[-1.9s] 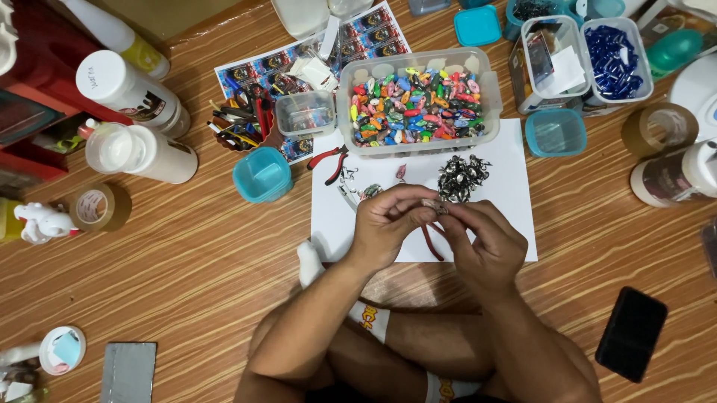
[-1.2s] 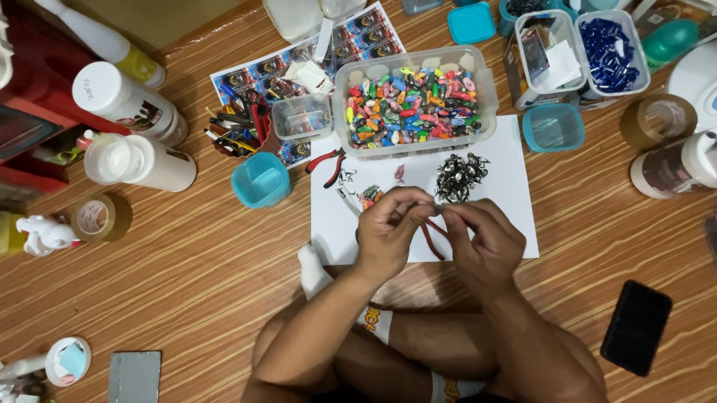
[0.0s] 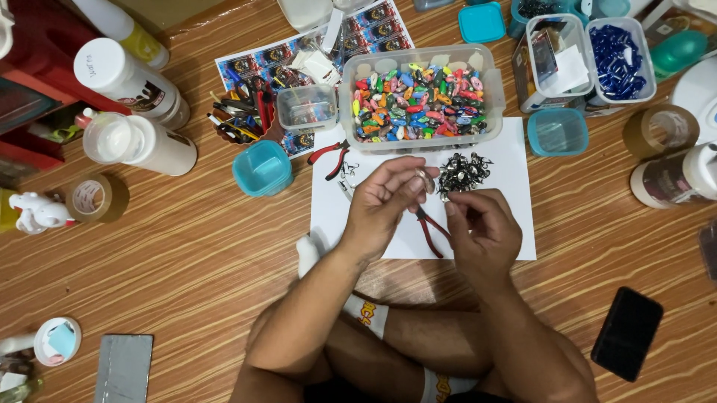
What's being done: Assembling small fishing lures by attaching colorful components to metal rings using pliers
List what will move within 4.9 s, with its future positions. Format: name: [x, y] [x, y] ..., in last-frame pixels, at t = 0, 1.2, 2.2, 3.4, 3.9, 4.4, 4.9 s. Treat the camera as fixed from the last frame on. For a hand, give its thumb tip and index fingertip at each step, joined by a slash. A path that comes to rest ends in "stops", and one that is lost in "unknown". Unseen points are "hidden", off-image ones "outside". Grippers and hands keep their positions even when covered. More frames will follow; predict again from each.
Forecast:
small translucent brownish fishing lure: [426, 181] [415, 185] [427, 206] [416, 199] [420, 206] [421, 205] [422, 193]
left hand: [418, 180]/[421, 158] [400, 182]/[417, 165] [416, 198]/[432, 187] [417, 201]/[410, 182] [439, 217]/[412, 195] [441, 213]/[412, 195] [419, 197]/[417, 177]
right hand: [452, 205]/[453, 196] [440, 214]/[440, 208] [440, 222]/[441, 214] [422, 221]/[426, 208] [421, 222]/[425, 217] [420, 218]/[426, 217] [435, 220]/[432, 205]

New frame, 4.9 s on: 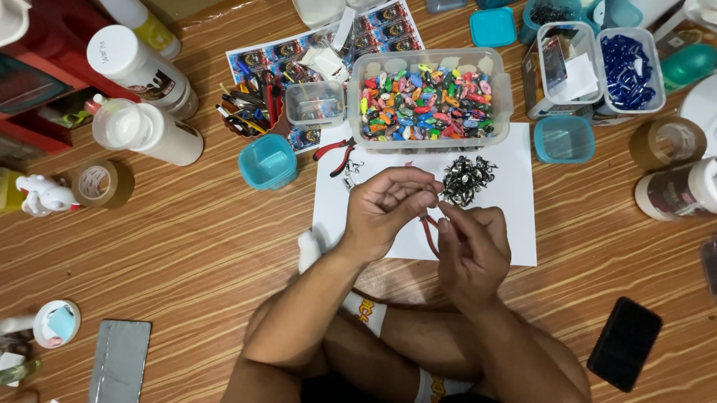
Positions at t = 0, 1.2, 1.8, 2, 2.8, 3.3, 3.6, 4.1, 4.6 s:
small translucent brownish fishing lure: [434, 193] [437, 210] [442, 213] [441, 215] [431, 214] [433, 214] [437, 211] [436, 212] [439, 217]
left hand: [430, 196]/[430, 176] [427, 204]/[439, 194] [433, 211]/[443, 199] [433, 210]/[441, 200] [440, 226]/[428, 203] [452, 223]/[433, 203] [454, 221]/[438, 200] [428, 208]/[438, 193] [431, 214]/[442, 201]
right hand: [446, 220]/[443, 205] [447, 225]/[448, 219] [449, 225]/[448, 219] [448, 226]/[447, 222] [432, 229]/[435, 227] [422, 232]/[431, 234] [429, 227]/[438, 228] [447, 230]/[447, 220] [449, 232]/[449, 225]

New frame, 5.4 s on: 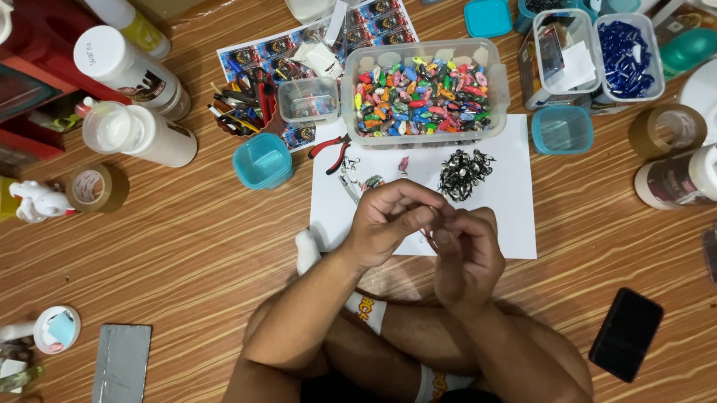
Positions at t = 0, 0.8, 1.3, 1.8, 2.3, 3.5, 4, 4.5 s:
small translucent brownish fishing lure: [435, 217] [428, 203] [417, 193] [428, 201] [428, 207] [426, 215] stops
left hand: [429, 215]/[439, 205] [420, 195]/[428, 185] [437, 198]/[413, 184] [447, 201]/[429, 194] [438, 197]/[436, 203] [431, 216]/[432, 208] [436, 219]/[435, 215] [435, 218]/[431, 215]
right hand: [444, 226]/[444, 224] [428, 222]/[437, 212] [422, 216]/[427, 211] [435, 211]/[432, 209] [481, 191]/[477, 187] [446, 212]/[440, 199] [447, 209]/[448, 212] [460, 213]/[465, 217]

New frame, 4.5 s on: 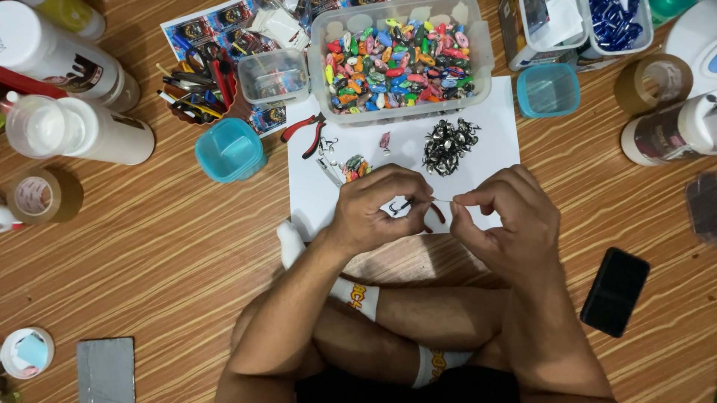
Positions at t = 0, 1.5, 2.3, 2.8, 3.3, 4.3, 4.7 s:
small translucent brownish fishing lure: [418, 200] [441, 179] [439, 184] [439, 183] [438, 192] [442, 180] [443, 174]
left hand: [428, 203]/[424, 199] [425, 191]/[423, 176] [428, 186]/[432, 182] [424, 188]/[429, 181] [420, 192]/[427, 196] [422, 187]/[421, 183] [425, 187]/[425, 181]
right hand: [454, 195]/[460, 199] [450, 182]/[448, 174] [447, 185]/[443, 184] [444, 184]/[441, 181] [444, 193]/[443, 187] [443, 182]/[457, 180] [443, 175]/[449, 184]

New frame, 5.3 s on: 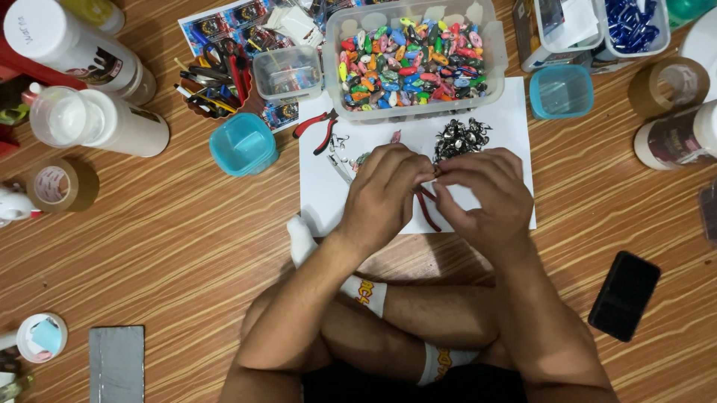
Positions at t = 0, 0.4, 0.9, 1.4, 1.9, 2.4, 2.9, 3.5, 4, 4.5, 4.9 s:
small translucent brownish fishing lure: [437, 171] [436, 185] [431, 180] [440, 173] [443, 175] [445, 177] [444, 188] [442, 198] [446, 190] [442, 193] [447, 191]
left hand: [428, 166]/[433, 166] [435, 182]/[433, 188] [425, 176]/[422, 172] [419, 175]/[428, 161] [424, 178]/[428, 173] [435, 184]/[438, 176] [431, 190]/[443, 182] [436, 202]/[437, 195] [442, 195]/[446, 192] stops
right hand: [437, 177]/[441, 181] [443, 186]/[437, 182] [451, 186]/[453, 181] [457, 177]/[462, 172] [471, 173]/[472, 171] [464, 177]/[466, 172] [455, 180]/[455, 182] [453, 194]/[451, 197] [455, 186]/[455, 188] [453, 187]/[455, 184] [459, 185]/[460, 180]

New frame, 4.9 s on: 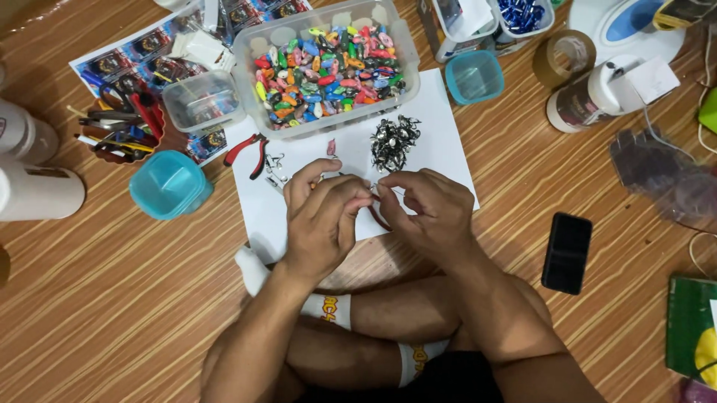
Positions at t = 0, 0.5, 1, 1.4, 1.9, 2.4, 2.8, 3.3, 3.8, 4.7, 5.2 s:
small translucent brownish fishing lure: [373, 193] [371, 193] [368, 186] [357, 188] [359, 175] [357, 181] [360, 186] [359, 197] [364, 187] [364, 200] [364, 201]
left hand: [369, 194]/[369, 194] [372, 197]/[369, 196] [372, 198]/[364, 184] [364, 194]/[343, 204] [349, 175]/[325, 180] [355, 186]/[323, 188] [356, 187]/[332, 183] [353, 190]/[357, 182] [358, 200]/[362, 173] [355, 214]/[354, 175] [344, 204]/[347, 180]
right hand: [383, 184]/[383, 180] [382, 181]/[378, 179] [378, 177]/[380, 173] [369, 179]/[361, 175] [380, 184]/[380, 170] [368, 184]/[370, 181] [374, 183]/[376, 181] [373, 199]/[372, 187] [377, 198]/[382, 181] [369, 218]/[389, 200] [371, 221]/[390, 196]

